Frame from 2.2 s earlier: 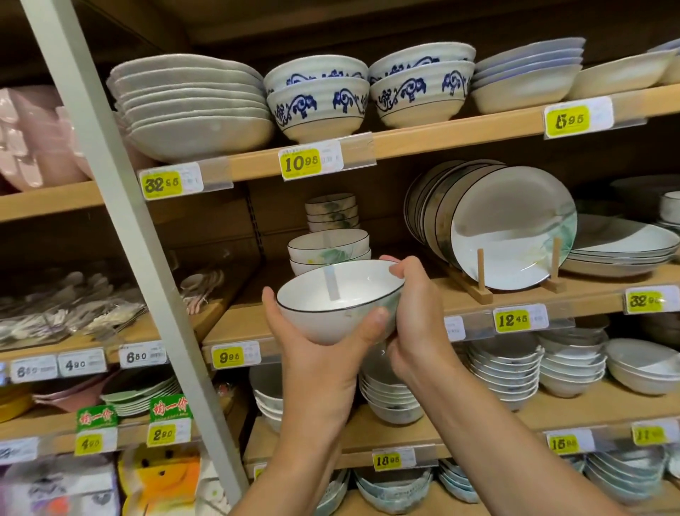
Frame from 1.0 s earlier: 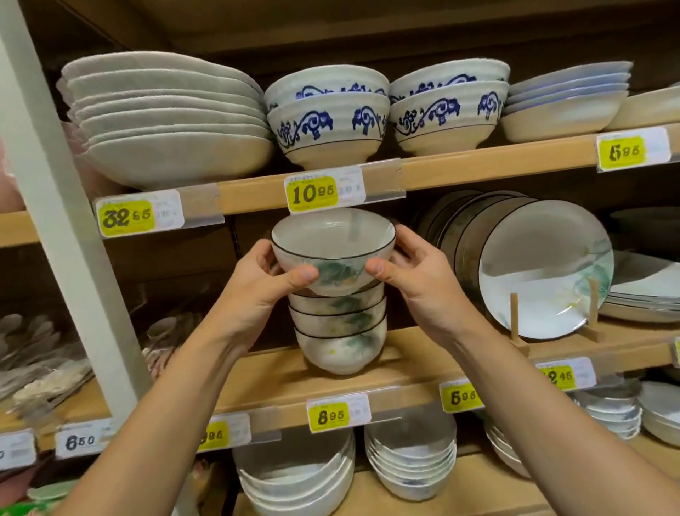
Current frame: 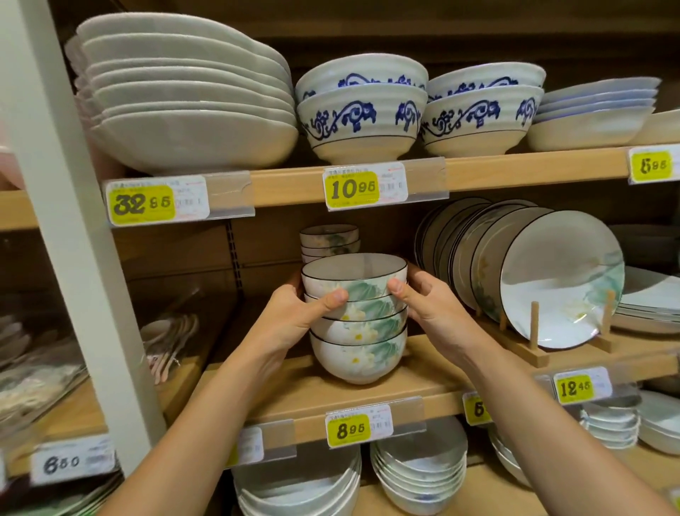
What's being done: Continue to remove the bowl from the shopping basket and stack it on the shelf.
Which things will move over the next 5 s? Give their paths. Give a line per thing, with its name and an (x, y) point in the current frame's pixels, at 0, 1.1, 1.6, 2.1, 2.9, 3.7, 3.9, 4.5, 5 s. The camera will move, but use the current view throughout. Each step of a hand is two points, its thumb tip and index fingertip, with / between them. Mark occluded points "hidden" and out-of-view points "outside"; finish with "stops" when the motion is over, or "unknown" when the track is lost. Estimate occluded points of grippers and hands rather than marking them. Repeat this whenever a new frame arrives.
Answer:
left hand: (345, 295)/(336, 275) outside outside outside outside outside outside outside outside
right hand: (387, 283)/(382, 267) (343, 444)/(347, 447) outside outside outside outside outside outside outside

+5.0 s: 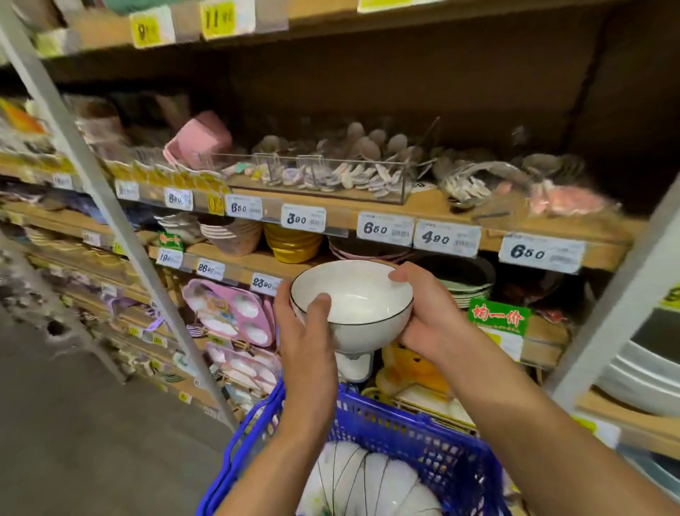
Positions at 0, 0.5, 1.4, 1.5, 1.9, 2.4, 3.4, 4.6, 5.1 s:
white bowl with green floral print: (352, 305) (400, 303) outside outside outside outside outside outside hidden
left hand: (320, 299)/(295, 265) (349, 292)/(356, 249) outside outside outside outside unknown
right hand: (385, 281)/(369, 270) (450, 255)/(431, 259) outside outside outside outside unknown

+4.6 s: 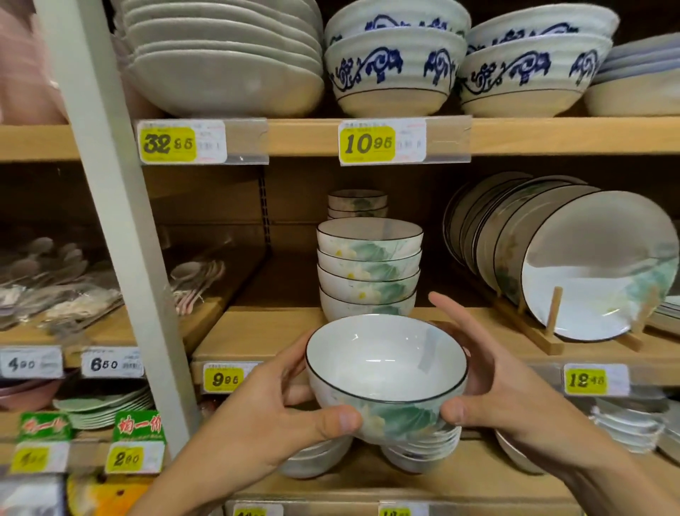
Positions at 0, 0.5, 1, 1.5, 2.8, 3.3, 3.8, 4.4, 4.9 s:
white bowl with green floral print: (370, 239) (370, 239) (370, 239) (370, 239) (366, 242) (366, 234) (363, 230) stops
white bowl with green floral print: (387, 375) (389, 225) (378, 201) (370, 203) (367, 219) (367, 211) (364, 208) (363, 206) (360, 205)
stack of three floral bowls: (369, 287) (369, 287) (369, 287) (369, 287) (366, 290) (367, 277) (364, 270) (361, 265) (358, 263)
left hand: (366, 433)/(354, 329) (346, 208)/(357, 197) (352, 185)/(346, 169) (350, 187)/(344, 203) (382, 273)/(327, 242) (381, 265)/(359, 254) (375, 255)/(348, 231) (378, 252)/(338, 222) (363, 248)/(330, 224)
right hand: (442, 431)/(426, 290) (476, 195)/(421, 185) (443, 175)/(414, 155) (411, 177)/(398, 171) (423, 250)/(401, 247) (417, 242)/(393, 246) (410, 237)/(396, 240) (405, 235)/(395, 234) (401, 234)/(394, 230)

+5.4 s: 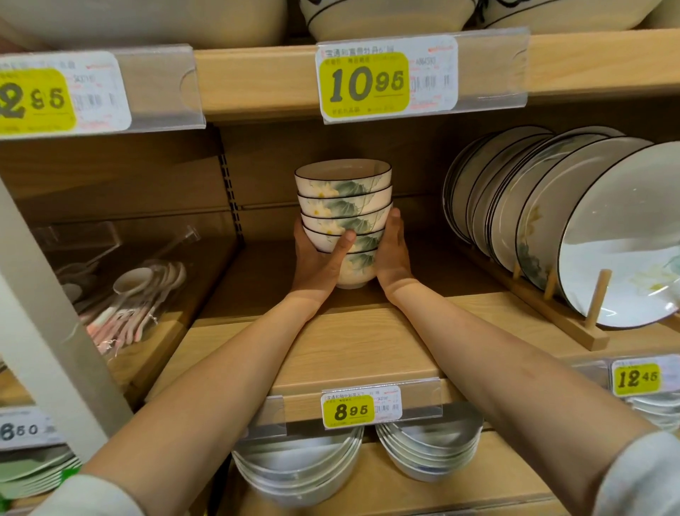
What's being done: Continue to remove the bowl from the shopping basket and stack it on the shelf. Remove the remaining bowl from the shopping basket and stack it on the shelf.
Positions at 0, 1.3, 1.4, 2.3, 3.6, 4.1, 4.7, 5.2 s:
left hand: (354, 232)/(311, 210) outside outside outside outside outside outside unknown
right hand: (396, 211)/(384, 207) outside outside outside outside outside outside unknown

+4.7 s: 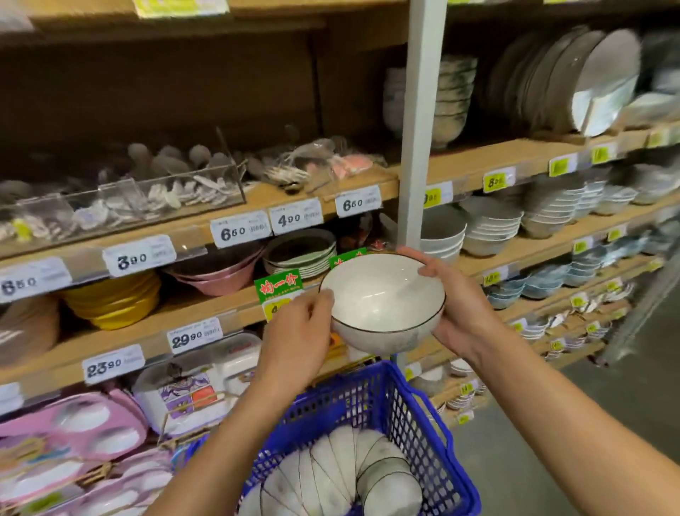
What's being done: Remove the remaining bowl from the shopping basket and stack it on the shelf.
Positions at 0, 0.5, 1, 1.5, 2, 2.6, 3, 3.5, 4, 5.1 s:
white bowl with green floral print: (381, 302) (481, 255) (619, 210) (546, 160) (479, 148) (473, 148) (460, 152) (457, 153) (453, 153) (452, 150)
left hand: (329, 287)/(342, 316) (466, 245)/(431, 205) (612, 201)/(591, 163) (546, 143)/(523, 119) (474, 132)/(462, 116) (508, 126)/(456, 125) (487, 128)/(443, 126) (487, 126)/(446, 125) (497, 126)/(448, 121) (460, 128)/(472, 118)
right hand: (417, 275)/(395, 251) (537, 225)/(516, 203) outside/(666, 158) (593, 135)/(583, 128) (516, 124)/(501, 116) (491, 112)/(483, 116) (493, 122)/(477, 121) (491, 125)/(473, 123) (489, 125)/(472, 122) (503, 122)/(488, 117)

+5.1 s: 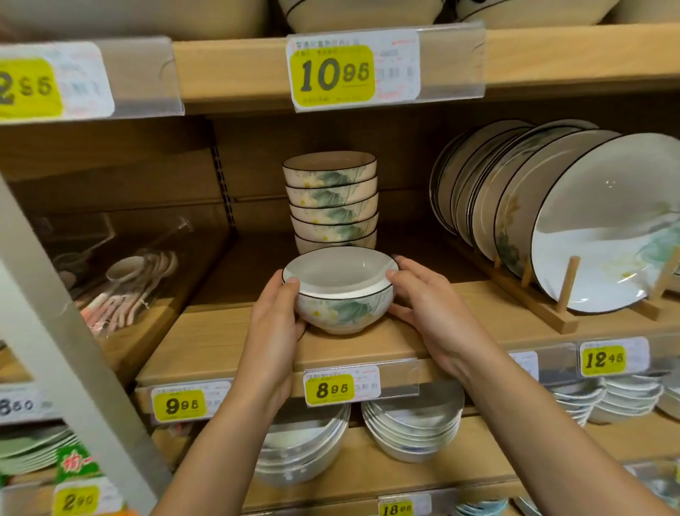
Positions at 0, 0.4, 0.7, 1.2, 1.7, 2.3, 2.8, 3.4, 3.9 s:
left hand: (295, 279)/(314, 266) (298, 276)/(307, 261) (298, 275)/(305, 263) outside/(178, 479) outside outside outside outside outside
right hand: (387, 273)/(382, 254) (387, 274)/(369, 262) (388, 270)/(393, 256) (410, 363)/(389, 355) outside outside outside outside outside

